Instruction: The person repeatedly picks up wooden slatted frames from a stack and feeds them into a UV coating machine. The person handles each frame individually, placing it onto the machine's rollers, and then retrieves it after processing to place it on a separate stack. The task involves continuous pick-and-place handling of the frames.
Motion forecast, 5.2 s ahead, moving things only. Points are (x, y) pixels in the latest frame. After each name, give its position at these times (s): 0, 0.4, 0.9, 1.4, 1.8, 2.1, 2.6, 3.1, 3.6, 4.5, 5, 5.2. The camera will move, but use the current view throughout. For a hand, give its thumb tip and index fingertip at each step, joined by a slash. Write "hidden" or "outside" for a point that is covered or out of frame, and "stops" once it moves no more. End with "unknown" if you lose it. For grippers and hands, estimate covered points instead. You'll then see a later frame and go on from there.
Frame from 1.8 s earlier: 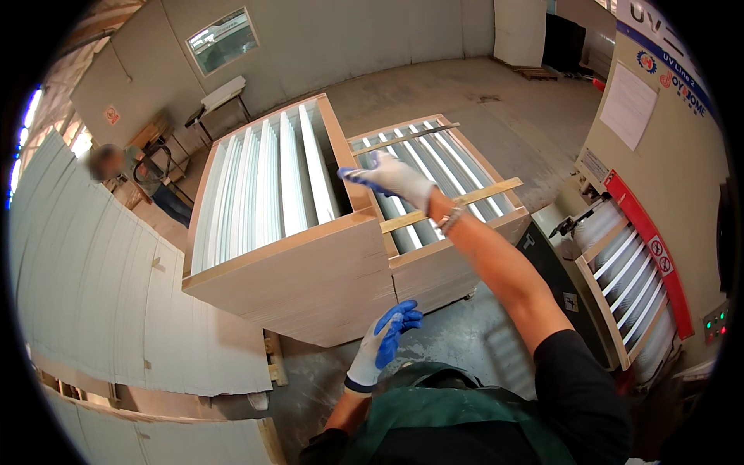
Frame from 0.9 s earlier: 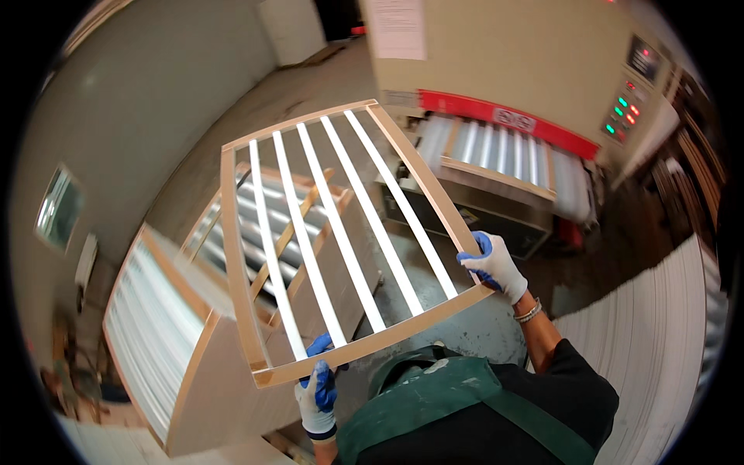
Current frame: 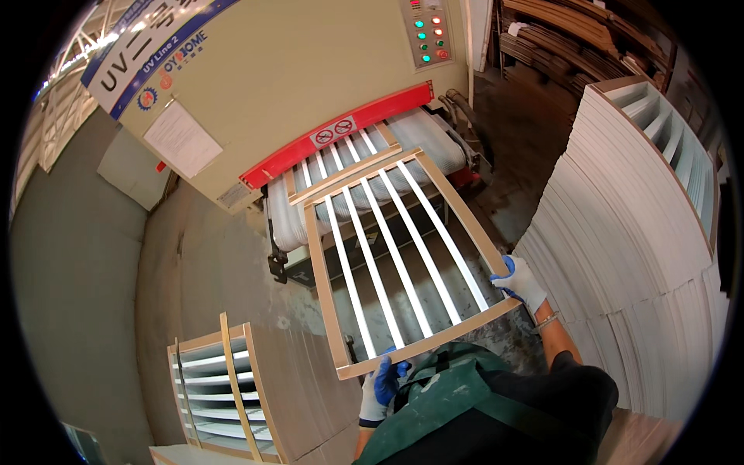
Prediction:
wooden frame with white slats: (398, 253) (394, 235) (376, 212) (366, 206) (358, 203) (282, 232) stops
wooden frame with white slats: outside outside outside outside outside outside outside outside outside (322, 408) (315, 355) (313, 338)
left hand: (385, 359)/(397, 351) (381, 339)/(396, 334) (373, 332)/(388, 322) (367, 374)/(379, 362) (348, 411)/(358, 393) (326, 459)/(330, 440) outside outside outside outside/(365, 464) (339, 447)/(357, 438) (342, 460)/(360, 447)
right hand: (492, 283)/(498, 269) (484, 260)/(490, 237) (471, 231)/(470, 205) (457, 217)/(456, 193) (445, 199)/(442, 177) (235, 367)/(230, 357) outside (271, 405)/(259, 388) (461, 459)/(464, 434) (481, 372)/(492, 331) (478, 338)/(485, 298) (469, 323)/(475, 284)

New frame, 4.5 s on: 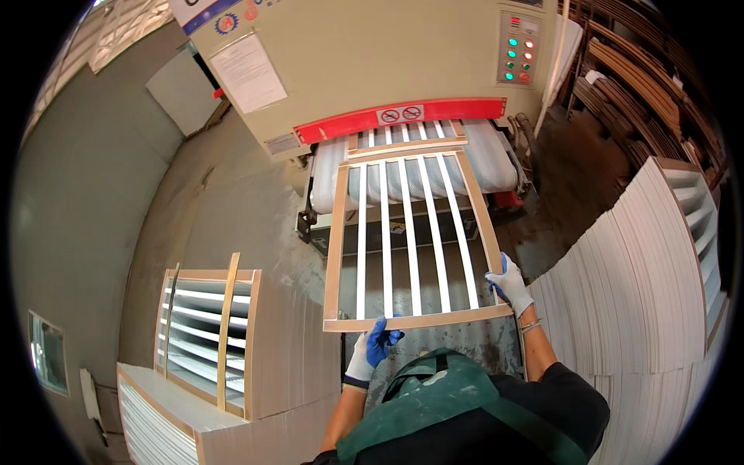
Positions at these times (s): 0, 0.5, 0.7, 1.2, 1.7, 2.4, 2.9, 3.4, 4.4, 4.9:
wooden frame with white slats: (412, 235) (405, 217) (403, 210) (395, 200) (280, 263) stops
wooden frame with white slats: (155, 428) (155, 428) (155, 428) (155, 428) (155, 428) outside (175, 391) (287, 445) (284, 390) (328, 306)
left hand: (380, 319)/(395, 324) (382, 304)/(395, 303) (379, 318)/(394, 312) (355, 367)/(370, 359) (322, 408)/(332, 395) outside/(258, 453) outside/(269, 455) outside (291, 426)/(313, 433) (286, 448)/(308, 443)
right hand: (487, 275)/(499, 252) (489, 256)/(499, 233) (485, 248)/(494, 225) (481, 225)/(486, 205) (326, 245)/(329, 228) (173, 401)/(178, 392) (325, 354)/(320, 333) (440, 464)/(457, 446) (451, 403)/(486, 365) (458, 363)/(485, 324)

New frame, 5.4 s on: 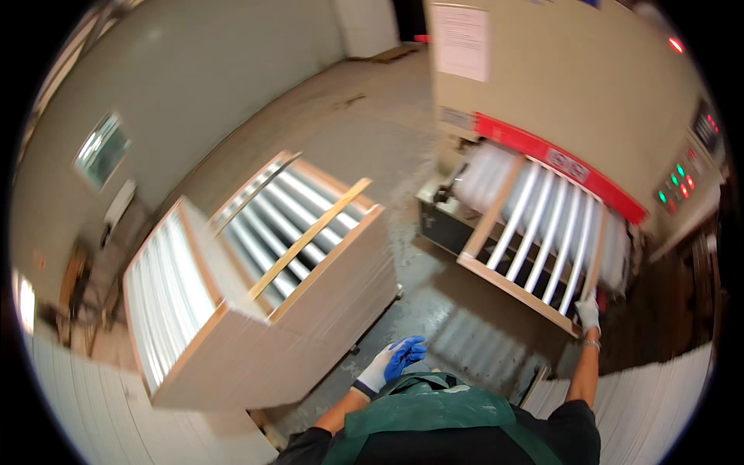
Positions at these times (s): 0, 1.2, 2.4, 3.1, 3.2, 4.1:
wooden frame with white slats: (542, 236) (473, 241) (473, 241) (473, 241) (473, 241) hidden
wooden frame with white slats: (166, 296) (178, 300) (402, 340) (441, 299) (445, 296) (491, 249)
left hand: (407, 341)/(421, 339) (237, 388)/(241, 367) (301, 371)/(317, 383) (339, 340)/(350, 352) (340, 340)/(352, 351) (300, 361)/(317, 364)
right hand: (579, 303)/(594, 285) (244, 266)/(251, 261) (431, 445)/(452, 439) (460, 400)/(498, 393) (462, 398)/(499, 390) (501, 359)/(534, 346)

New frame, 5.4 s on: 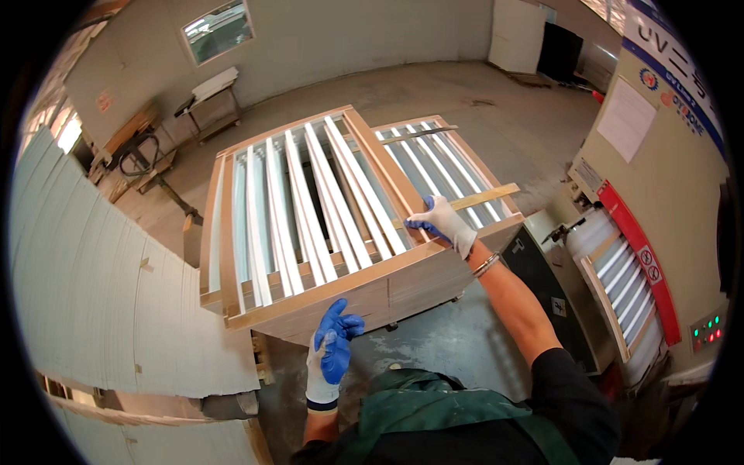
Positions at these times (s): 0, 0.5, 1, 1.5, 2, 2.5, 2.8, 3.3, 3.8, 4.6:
wooden frame with white slats: (320, 209) (466, 237) (618, 311) (631, 337) (631, 327) (615, 316) (611, 312) (640, 281) stops
wooden frame with white slats: (285, 215) (285, 215) (285, 215) (285, 215) (285, 215) (285, 215) (285, 215) (285, 215) (322, 201) (535, 307)
left hand: (330, 332)/(346, 303) (407, 355)/(417, 351) (531, 349)/(532, 359) (555, 356)/(552, 371) (554, 346)/(553, 358) (527, 344)/(529, 355) (495, 340)/(501, 349) (446, 331)/(455, 334) (316, 326)/(335, 306) (406, 331)/(417, 344)
right hand: (407, 217)/(418, 215) (535, 303)/(537, 287) (584, 405)/(595, 398) (586, 417)/(593, 416) (593, 405)/(610, 401) (603, 391)/(617, 385) (607, 384)/(621, 376) (544, 245)/(536, 238) (437, 211)/(438, 206) (524, 431)/(541, 422)

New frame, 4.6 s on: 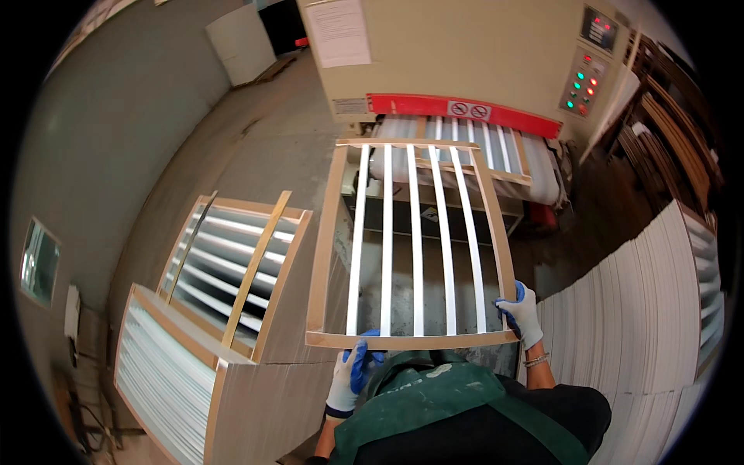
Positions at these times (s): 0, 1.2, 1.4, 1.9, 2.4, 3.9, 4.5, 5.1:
wooden frame with white slats: (416, 238) (477, 188) (473, 180) (461, 177) (456, 168) (425, 120) stops
wooden frame with white slats: (166, 378) (166, 378) (166, 378) (166, 378) (166, 378) (156, 337) (339, 281) (386, 283)
left hand: (364, 343)/(378, 340) (405, 280)/(419, 285) (407, 271)/(422, 274) (392, 297)/(406, 297) (366, 334)/(378, 331) (240, 459)/(241, 439) (275, 383)/(295, 380) (295, 345)/(320, 347)
right hand: (498, 302)/(502, 285) (521, 273)/(542, 249) (524, 265)/(537, 244) (517, 243)/(528, 227) (514, 226)/(525, 208) (277, 288)/(278, 279) (482, 363)/(498, 346) (483, 375)/(497, 369)

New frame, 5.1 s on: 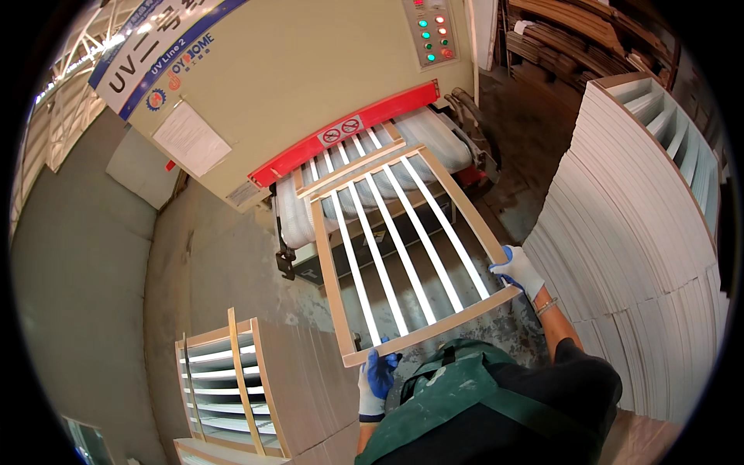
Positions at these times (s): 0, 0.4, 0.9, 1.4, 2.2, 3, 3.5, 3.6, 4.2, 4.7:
wooden frame with white slats: (401, 248) (393, 228) (390, 214) (381, 202) (342, 192) stops
wooden frame with white slats: (221, 456) (221, 456) (221, 456) (221, 456) hidden outside outside outside (338, 434) (323, 372)
left hand: (371, 352)/(386, 343) (364, 331)/(379, 323) (379, 355)/(394, 346) (383, 381)/(394, 368) outside outside outside outside outside/(369, 455) (346, 439)/(368, 431)
right hand: (492, 270)/(497, 261) (482, 246)/(485, 215) (474, 229)/(476, 202) (467, 206)/(463, 181) outside (358, 398)/(354, 385) (499, 444)/(505, 428) (505, 444)/(511, 429) (507, 382)/(523, 351) (500, 338)/(510, 293)

